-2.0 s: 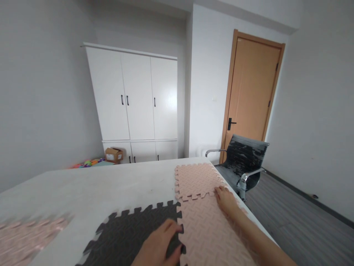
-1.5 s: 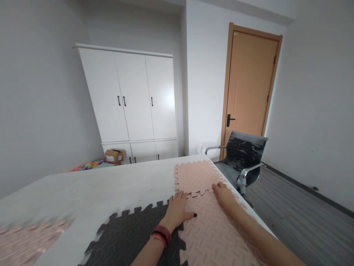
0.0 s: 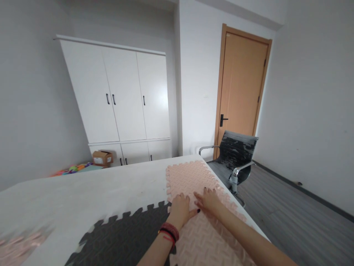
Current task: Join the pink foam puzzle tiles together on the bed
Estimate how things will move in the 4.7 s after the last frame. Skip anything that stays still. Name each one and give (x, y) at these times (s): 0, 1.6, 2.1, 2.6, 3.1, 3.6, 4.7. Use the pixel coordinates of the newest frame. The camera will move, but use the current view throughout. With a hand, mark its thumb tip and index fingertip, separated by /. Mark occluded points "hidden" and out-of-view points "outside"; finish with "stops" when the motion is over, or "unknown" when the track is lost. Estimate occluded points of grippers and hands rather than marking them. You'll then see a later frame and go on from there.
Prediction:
pink foam puzzle tile: (17, 250) (17, 250) (43, 220) (59, 202) (134, 193) (134, 192) (138, 191)
right hand: (195, 202)/(195, 193) (210, 199)/(211, 191) (210, 199)/(211, 191) stops

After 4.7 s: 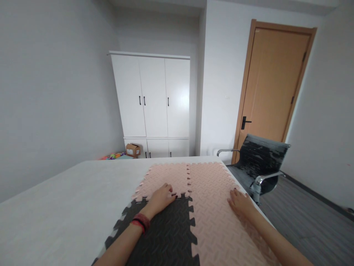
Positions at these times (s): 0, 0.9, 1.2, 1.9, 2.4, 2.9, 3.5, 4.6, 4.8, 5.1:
left hand: (174, 196)/(171, 193) (142, 215)/(142, 199) (142, 215)/(141, 202) (143, 215)/(143, 199) (150, 210)/(151, 202) (165, 206)/(168, 199) (171, 198)/(172, 194) (190, 176)/(189, 172) (190, 175)/(188, 173) (191, 172)/(190, 169)
right hand: (230, 199)/(230, 190) (190, 204)/(184, 196) (189, 205)/(183, 199) (189, 204)/(183, 201) (185, 206)/(182, 202) (177, 209)/(174, 202) (185, 201)/(187, 198) (189, 202)/(185, 194) (188, 201)/(185, 191) (188, 201)/(184, 189)

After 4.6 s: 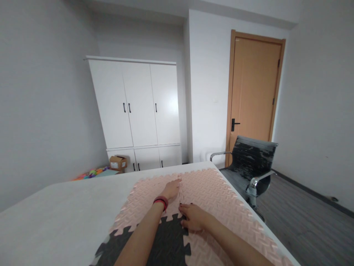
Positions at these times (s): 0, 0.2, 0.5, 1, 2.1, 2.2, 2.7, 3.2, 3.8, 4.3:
left hand: (183, 190)/(182, 186) (183, 188)/(181, 186) (184, 185)/(182, 181) (183, 180)/(181, 178) (126, 211)/(128, 204) (125, 212)/(127, 204) (131, 208)/(128, 209) (130, 208)/(128, 213) (155, 202)/(158, 193) (185, 214)/(183, 202)
right hand: (182, 225)/(178, 215) (182, 225)/(177, 211) (181, 224)/(177, 208) (181, 222)/(176, 207) unknown

